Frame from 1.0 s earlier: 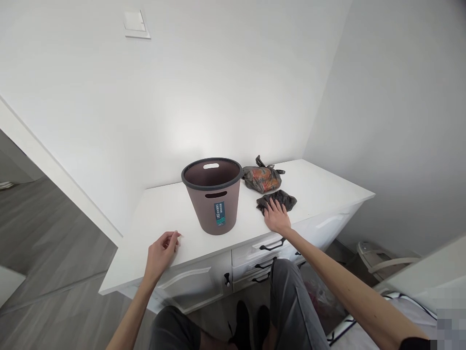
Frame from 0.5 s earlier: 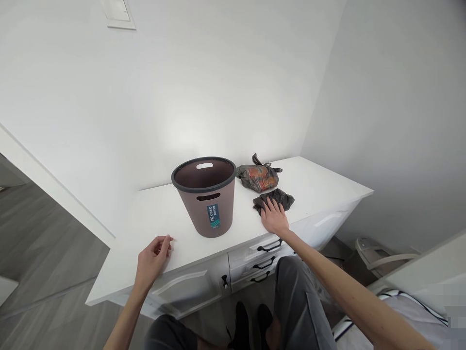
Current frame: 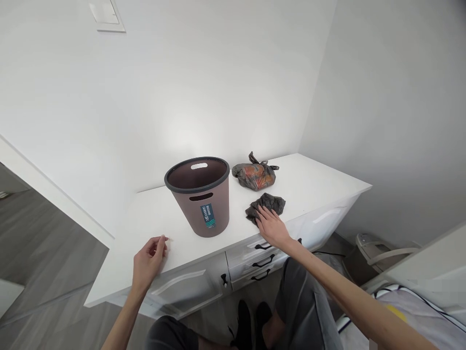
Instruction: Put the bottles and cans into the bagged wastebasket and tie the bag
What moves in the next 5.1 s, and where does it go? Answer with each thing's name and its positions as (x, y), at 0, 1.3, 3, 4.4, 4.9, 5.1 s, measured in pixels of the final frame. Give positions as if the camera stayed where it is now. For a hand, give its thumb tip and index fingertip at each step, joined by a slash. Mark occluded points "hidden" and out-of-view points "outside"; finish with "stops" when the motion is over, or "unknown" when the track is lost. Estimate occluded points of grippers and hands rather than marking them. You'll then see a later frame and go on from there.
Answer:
empty black bin liner: (265, 207) (221, 280) (212, 287) (212, 306) (162, 203) (172, 191)
left hand: (166, 238)/(167, 243) (195, 257)/(194, 256) unknown
right hand: (259, 219)/(256, 211) (255, 255)/(244, 257) (242, 275)/(257, 293) (204, 262)/(180, 256) (219, 187)/(212, 171) (220, 173)/(204, 154)

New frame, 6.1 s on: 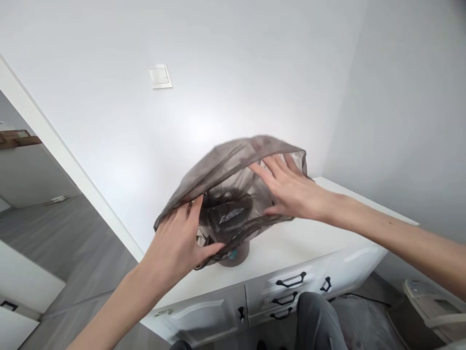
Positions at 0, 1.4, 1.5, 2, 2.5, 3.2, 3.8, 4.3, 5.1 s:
mauve plastic wastebasket: (232, 238) (232, 238) (232, 238) (232, 238) (232, 238) (232, 238) (232, 238) (232, 238) (274, 238)
empty black bin liner: (232, 193) (218, 215) (219, 215) (223, 218) (223, 217) (224, 218) (227, 221) (224, 224) (275, 223)
left hand: (222, 237)/(206, 191) (209, 201)/(201, 185) (201, 195)/(201, 187) (188, 197)/(214, 204) (192, 201)/(212, 202) (185, 215)/(194, 210) (218, 261)/(224, 261) (205, 278)/(204, 253) (192, 275)/(193, 257)
right hand: (257, 203)/(245, 160) (228, 211)/(228, 182) (234, 194)/(238, 182) (238, 189)/(242, 190) (235, 187)/(240, 187) (263, 198)/(257, 192) (260, 223)/(259, 226) (260, 240)/(249, 233) (289, 233)/(291, 229)

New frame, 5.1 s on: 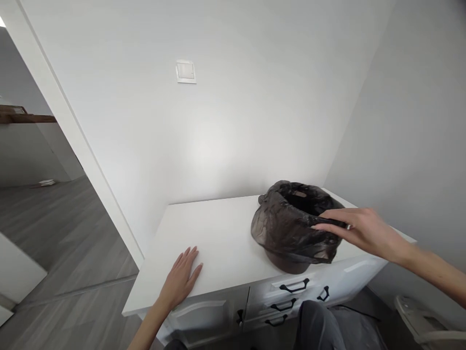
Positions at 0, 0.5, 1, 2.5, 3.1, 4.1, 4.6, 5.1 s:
mauve plastic wastebasket: (295, 236) (331, 223) (341, 220) stops
empty black bin liner: (297, 222) (338, 211) (350, 210) stops
left hand: (200, 269)/(200, 252) (200, 267)/(200, 251) (201, 266)/(201, 249) (205, 240)/(201, 230) (204, 241)/(201, 231) (202, 242)/(195, 229) stops
right hand: (318, 230)/(314, 228) (342, 213)/(346, 207) (320, 225)/(317, 211) (280, 226)/(280, 231) (281, 226)/(282, 233) (280, 231)/(277, 224) (281, 227)/(279, 216) (278, 233)/(274, 219)

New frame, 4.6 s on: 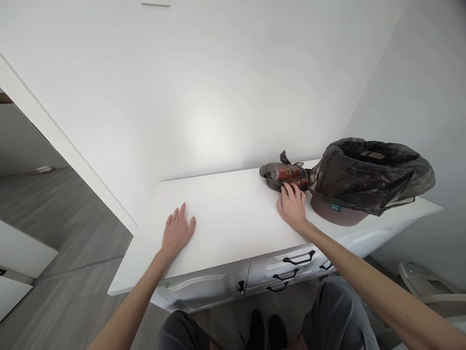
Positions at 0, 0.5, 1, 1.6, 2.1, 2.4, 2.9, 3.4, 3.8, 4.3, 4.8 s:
translucent dark bag of recyclables: (285, 176) (282, 180) (269, 192) (263, 194) (250, 197) (250, 197) (242, 206) (243, 204) (245, 202) (242, 199) (243, 207)
left hand: (193, 218)/(184, 205) (192, 219)/(185, 207) (192, 219)/(186, 209) (193, 218)/(187, 209) (193, 218)/(188, 209) (193, 218)/(188, 209) (199, 219)/(196, 210) (255, 202)/(260, 194) (250, 191)/(253, 192) (221, 177)/(221, 177) (245, 193)/(240, 186)
right hand: (282, 198)/(280, 187) (278, 206)/(273, 191) (266, 221)/(258, 200) (286, 191)/(289, 181) (294, 194)/(290, 182) (288, 192)/(279, 184) (273, 201)/(268, 198) (264, 206)/(264, 204) (266, 204)/(267, 204) (273, 201)/(273, 202) (269, 208)/(269, 205)

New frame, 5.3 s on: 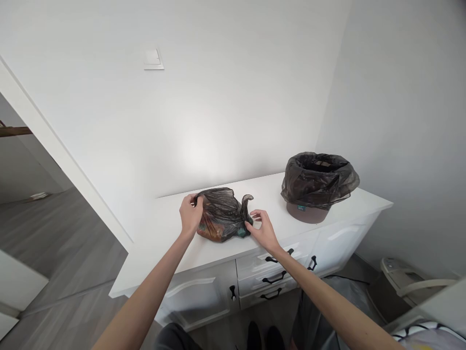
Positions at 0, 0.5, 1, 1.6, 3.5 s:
translucent dark bag of recyclables: (221, 215) (212, 221) (216, 223) (223, 231) (226, 225)
orange drink can: hidden hidden hidden (213, 241) (168, 215)
left hand: (201, 196)/(202, 196) (192, 199)/(194, 197) (213, 225)/(219, 220) (204, 247)/(208, 240) (170, 211)/(158, 206)
right hand: (247, 220)/(251, 215) (227, 229)/(218, 223) (222, 241)/(216, 238) (244, 235)/(241, 240) (254, 212)/(256, 224)

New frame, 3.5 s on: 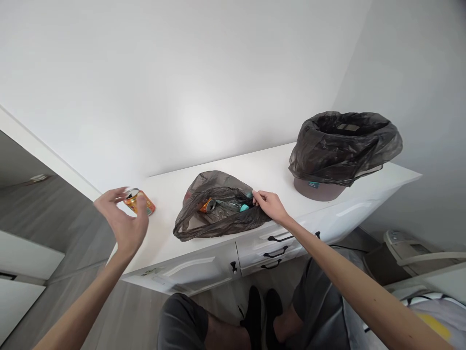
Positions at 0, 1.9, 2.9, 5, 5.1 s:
translucent dark bag of recyclables: (220, 207) (214, 217) (221, 215) stops
orange drink can: (140, 202) (128, 204) stops
orange drink can: (207, 206) (112, 225) (138, 204) stops
left hand: (145, 197)/(126, 191) (118, 219)/(97, 212) (175, 211)/(176, 203) unknown
right hand: (253, 192)/(255, 205) (253, 195)/(256, 208) (254, 194)/(256, 207) (252, 201)/(252, 191) (252, 202)/(253, 188)

